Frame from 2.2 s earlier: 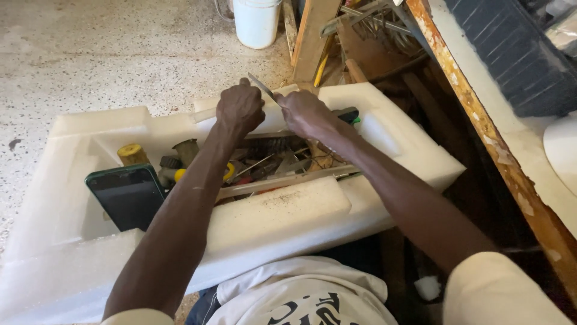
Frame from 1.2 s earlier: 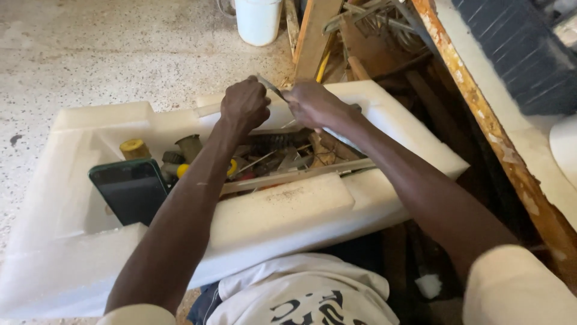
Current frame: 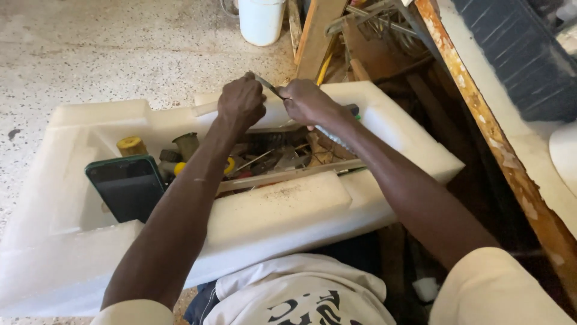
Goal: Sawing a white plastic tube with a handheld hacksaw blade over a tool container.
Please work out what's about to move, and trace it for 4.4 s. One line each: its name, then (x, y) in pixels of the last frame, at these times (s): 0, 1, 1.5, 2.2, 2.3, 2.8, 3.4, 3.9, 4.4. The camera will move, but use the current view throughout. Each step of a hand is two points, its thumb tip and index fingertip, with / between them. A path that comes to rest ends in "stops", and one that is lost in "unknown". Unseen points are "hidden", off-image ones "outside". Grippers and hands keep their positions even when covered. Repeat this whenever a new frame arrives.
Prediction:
metal hacksaw blade: (279, 94) (295, 105) (292, 99) (297, 106) (298, 107) (290, 104) (280, 91) (272, 83) (278, 94)
white plastic tube: (249, 97) (259, 102) (256, 98) (251, 96) stops
left hand: (265, 102)/(257, 102) (275, 106)/(269, 104) (272, 104)/(266, 103) (267, 100)/(258, 100) (267, 100)/(259, 101) (270, 103)/(262, 102) (267, 100)/(260, 101) stops
right hand: (286, 104)/(288, 112) (307, 123)/(297, 122) (301, 113)/(295, 112) (310, 122)/(293, 108) (310, 122)/(292, 109) (306, 121)/(290, 106) (286, 100)/(276, 93) (276, 96)/(281, 96) (287, 118)/(287, 119)

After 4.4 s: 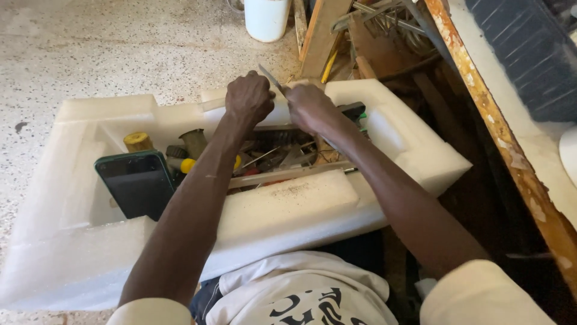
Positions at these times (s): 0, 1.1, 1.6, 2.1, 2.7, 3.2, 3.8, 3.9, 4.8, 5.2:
metal hacksaw blade: (283, 91) (277, 81) (289, 97) (311, 120) (285, 84) (281, 84) (311, 117) (306, 113) (277, 77) (291, 98)
right hand: (292, 115)/(292, 117) (285, 94)/(285, 91) (298, 114)/(299, 114) (316, 134)/(303, 118) (291, 92)/(288, 92) (287, 105)/(286, 99) (314, 129)/(303, 112) (317, 124)/(303, 104) (284, 93)/(285, 95) (296, 114)/(298, 120)

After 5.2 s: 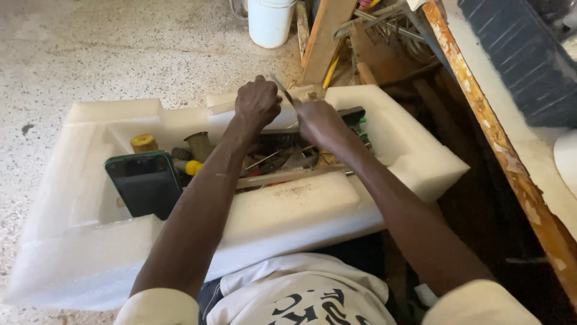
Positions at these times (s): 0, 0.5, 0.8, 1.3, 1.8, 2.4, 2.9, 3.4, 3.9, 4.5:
metal hacksaw blade: (293, 103) (307, 118) (314, 103) (280, 82) (277, 83) (300, 106) (317, 66) (299, 53) (297, 29) (277, 86)
left hand: (277, 101)/(270, 102) (279, 103)/(272, 103) (280, 101)/(272, 102) (277, 101)/(268, 103) (277, 101)/(267, 102) (273, 96)/(267, 96) (275, 95)/(272, 93) (276, 92)/(276, 81) (269, 88)/(262, 103) (272, 99)/(266, 99)
right hand: (298, 118)/(300, 124) (306, 128)/(298, 109) (316, 112)/(300, 93) (284, 97)/(284, 94) (282, 102)/(282, 103) (307, 119)/(301, 114) (316, 83)/(325, 88) (305, 64)/(305, 61) (300, 43)/(304, 32) (286, 102)/(282, 95)

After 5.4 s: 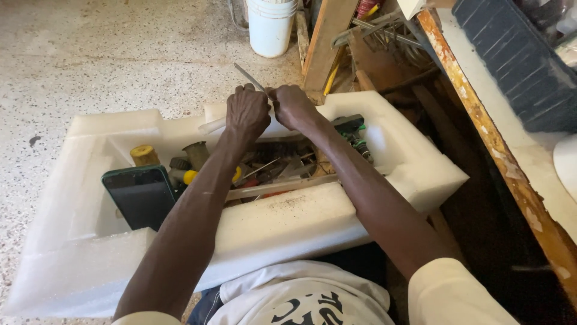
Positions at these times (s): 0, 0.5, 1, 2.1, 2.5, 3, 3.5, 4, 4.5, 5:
metal hacksaw blade: (264, 92) (274, 103) (272, 100) (310, 99) (280, 101) (275, 97) (274, 98) (290, 120) (304, 136) (306, 125)
white plastic tube: (252, 110) (254, 111) (254, 112) (256, 109) (256, 109) (254, 110) (256, 112) (259, 110) (256, 104) (246, 92)
left hand: (264, 109)/(260, 110) (266, 111)/(262, 111) (266, 112)/(262, 111) (272, 111)/(266, 107) (269, 113)/(265, 109) (270, 112)/(265, 110) (271, 112)/(266, 110) (272, 113)/(268, 110) (271, 105)/(262, 104) (260, 96)/(262, 96)
right hand: (274, 101)/(271, 105) (285, 115)/(282, 119) (285, 122)/(285, 120) (321, 120)/(306, 96) (288, 109)/(281, 106) (276, 106)/(277, 98) (275, 106)/(275, 111) (304, 136)/(289, 130) (310, 149)/(297, 133) (310, 133)/(303, 126)

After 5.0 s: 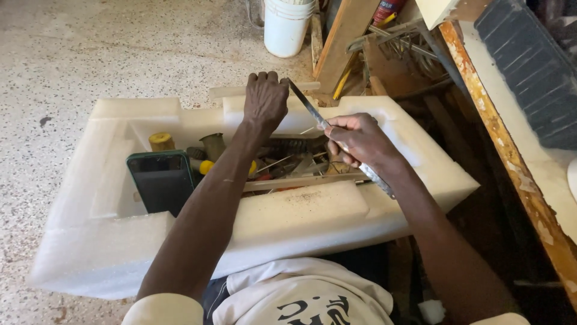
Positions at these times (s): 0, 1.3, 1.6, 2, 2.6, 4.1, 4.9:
metal hacksaw blade: (325, 125) (302, 62) (307, 63) (304, 64) (307, 62) (297, 86) (288, 93)
white plastic tube: (265, 89) (268, 94) (270, 100) (270, 105) (270, 108) (259, 103) (259, 106)
left hand: (278, 94)/(280, 94) (293, 94)/(286, 86) (299, 101)/(286, 97) (294, 104)/(282, 103) (294, 104)/(283, 107) (278, 103)/(273, 97) (279, 101)/(271, 98)
right hand: (328, 133)/(321, 126) (302, 75)/(308, 81) (306, 78)/(311, 81) (302, 76)/(308, 79) (306, 75)/(309, 79) (303, 98)/(296, 92) (296, 106)/(288, 104)

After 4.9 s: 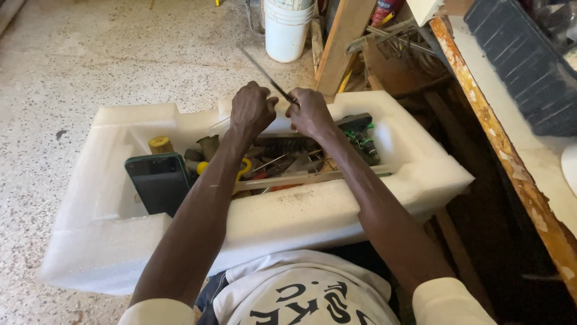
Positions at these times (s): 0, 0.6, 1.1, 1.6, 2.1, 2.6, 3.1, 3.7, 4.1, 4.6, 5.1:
metal hacksaw blade: (283, 94) (278, 93) (306, 117) (314, 128) (320, 123) (288, 95) (308, 121) (322, 141) (295, 97) (283, 97) (323, 138)
white plastic tube: (257, 108) (262, 116) (276, 122) (270, 115) (255, 104) (264, 111) (267, 108) (267, 105) (268, 110) (268, 114) (272, 112)
left hand: (276, 103)/(269, 100) (278, 110)/(268, 107) (292, 116)/(282, 111) (286, 110)/(275, 104) (268, 103)/(263, 97) (284, 107)/(274, 102) (279, 103)/(270, 98) (278, 100)/(268, 97) (284, 107)/(273, 101) (285, 109)/(276, 103) (291, 111)/(282, 103)
right hand: (291, 106)/(283, 105) (288, 108)/(289, 103) (318, 128)/(319, 124) (325, 140)/(324, 138) (329, 138)/(329, 133) (294, 108)/(296, 110) (322, 139)/(322, 132) (339, 157)/(341, 164) (302, 115)/(300, 104) (291, 114)/(289, 102) (336, 153)/(330, 142)

